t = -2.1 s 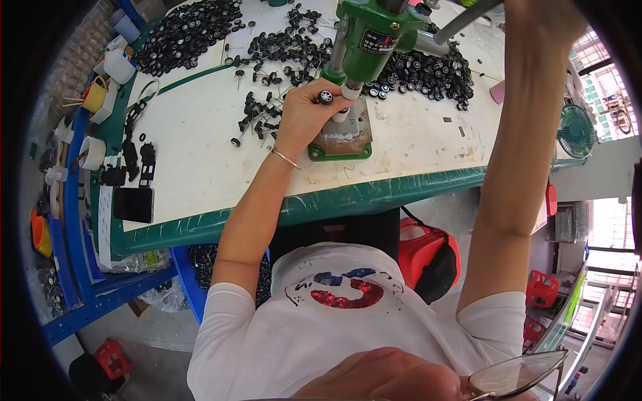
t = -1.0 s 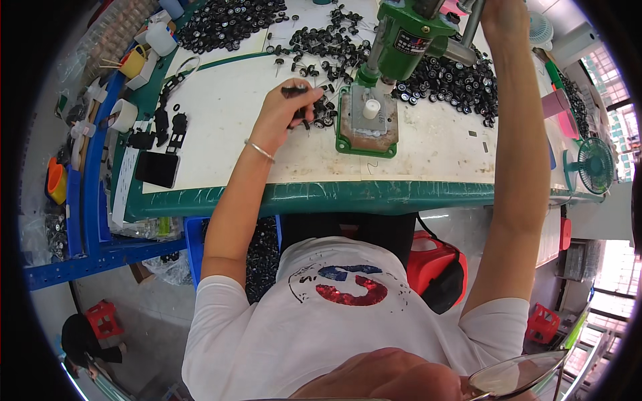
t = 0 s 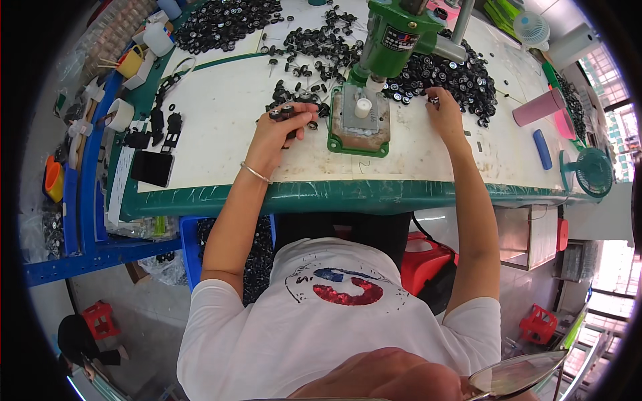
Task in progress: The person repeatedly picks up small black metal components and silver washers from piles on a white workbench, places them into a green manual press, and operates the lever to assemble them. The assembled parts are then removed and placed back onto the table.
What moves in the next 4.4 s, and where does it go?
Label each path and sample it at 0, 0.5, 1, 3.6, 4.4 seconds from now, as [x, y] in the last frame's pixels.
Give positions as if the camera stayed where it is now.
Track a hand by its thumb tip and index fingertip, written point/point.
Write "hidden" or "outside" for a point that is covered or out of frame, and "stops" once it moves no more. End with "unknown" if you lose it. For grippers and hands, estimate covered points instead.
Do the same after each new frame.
metal press lever: [463, 20] [463, 20] [463, 20] hidden [450, 24]
first bunch of black wheels on axles: [285, 114] [295, 96] [319, 94] [338, 80] [317, 103]
small black wheel: [433, 99] [366, 102] [367, 104] hidden hidden
left hand: [310, 115]/[313, 111] [325, 94]/[324, 91] [348, 97]/[347, 94] [356, 85]/[353, 77] [318, 111]/[315, 102]
right hand: [428, 102]/[428, 92] [363, 107]/[364, 95] [365, 109]/[361, 96] unknown

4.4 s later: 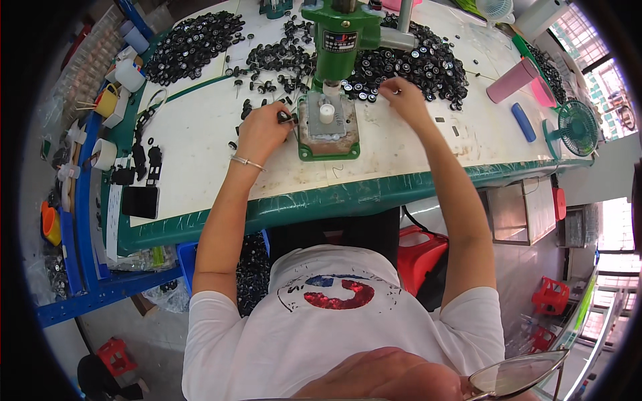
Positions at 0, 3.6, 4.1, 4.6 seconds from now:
first bunch of black wheels on axles: [285, 117] [307, 102] [255, 116] [287, 126]
left hand: [287, 125]/[283, 117] [334, 106]/[331, 90] [264, 91]/[266, 96] [290, 142]/[277, 136]

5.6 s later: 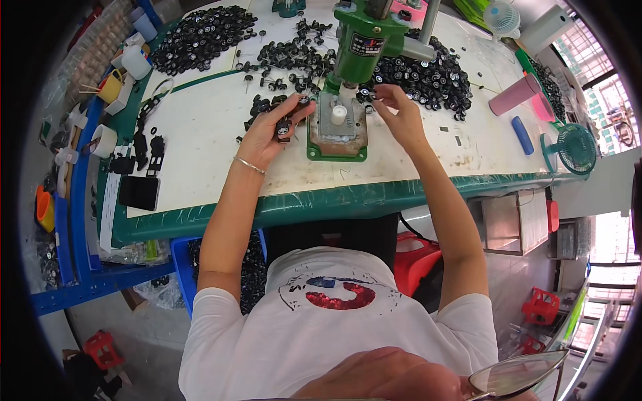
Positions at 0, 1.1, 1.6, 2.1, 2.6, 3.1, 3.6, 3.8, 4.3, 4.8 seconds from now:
metal press lever: [429, 20] [429, 20] [434, 13] [441, 14] [457, 15] [438, 2] [432, 13] stops
first bunch of black wheels on axles: [286, 124] [322, 96] [321, 99] [320, 101] [325, 97] [257, 125] hidden hidden hidden hidden
second bunch of black wheels on axles: hidden hidden hidden hidden hidden hidden hidden hidden [286, 138] [291, 101]
small black wheel: [373, 96] [341, 113] [341, 113] hidden hidden hidden hidden hidden hidden hidden
small black wheel: hidden hidden hidden hidden hidden hidden [368, 106] [369, 104] [376, 102] [339, 111]
left hand: [294, 99]/[301, 99] [351, 104]/[345, 101] [348, 104]/[344, 98] [346, 107]/[341, 102] [350, 107]/[343, 103] [253, 101]/[262, 106] [196, 276]/[190, 269] [218, 258]/[219, 248] [287, 140]/[284, 134] [288, 106]/[291, 102]
right hand: [374, 104]/[376, 94] [440, 30]/[426, 26] unknown

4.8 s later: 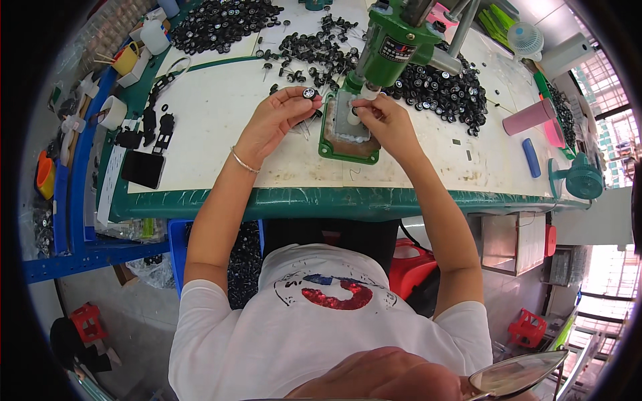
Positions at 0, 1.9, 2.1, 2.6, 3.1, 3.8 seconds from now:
metal press lever: [464, 26] [481, 37] [494, 50] [469, 18] [467, 27] [467, 27]
second bunch of black wheels on axles: [309, 94] [356, 107] [356, 107] [345, 94] [314, 112] [309, 101]
left hand: [306, 99]/[309, 96] [363, 110]/[365, 103] [364, 111]/[365, 98] [350, 92]/[351, 81] [314, 119]/[309, 116] [326, 100]/[324, 96]

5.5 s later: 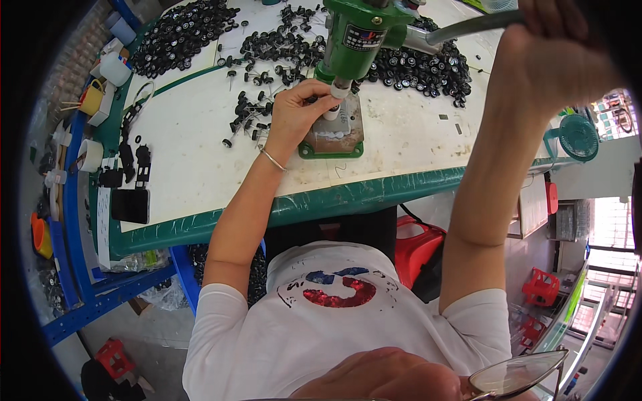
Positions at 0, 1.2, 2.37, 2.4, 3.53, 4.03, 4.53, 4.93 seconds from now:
metal press lever: [490, 22] outside outside outside outside [452, 2] [482, 28] [443, 3]
second bunch of black wheels on axles: [321, 101] [268, 113] [274, 105] [273, 105] [319, 89] [317, 92] [315, 97] [310, 93]
small black wheel: hidden [353, 83] [330, 105] [330, 105] [335, 107] [335, 107] hidden hidden
left hand: [336, 101]/[337, 93] [281, 112]/[273, 111] [296, 100]/[289, 89] [297, 99]/[290, 88] [345, 96]/[338, 72] [343, 98]/[335, 73] [341, 100]/[335, 77] [337, 100]/[332, 82]

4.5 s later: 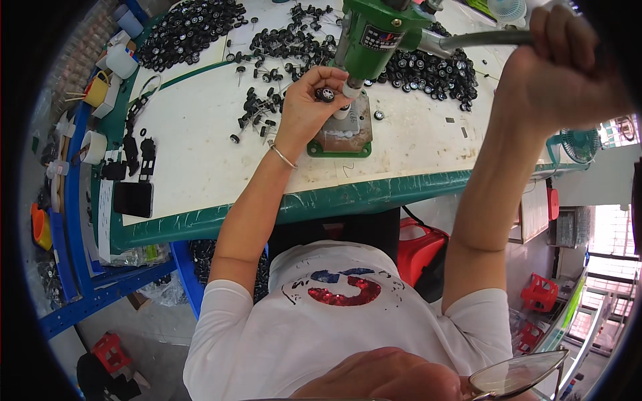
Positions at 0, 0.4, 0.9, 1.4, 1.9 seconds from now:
metal press lever: [502, 38] [459, 9] [449, 7] stops
second bunch of black wheels on axles: [325, 95] [321, 91] [278, 96] [276, 90] [287, 96]
small black wheel with silver hub: [378, 115] [378, 115] [378, 115] [376, 109] [340, 107]
left hand: [351, 100]/[345, 77] [346, 100]/[343, 81] [299, 100]/[297, 97] [297, 95]/[289, 91] [307, 105]/[312, 90]

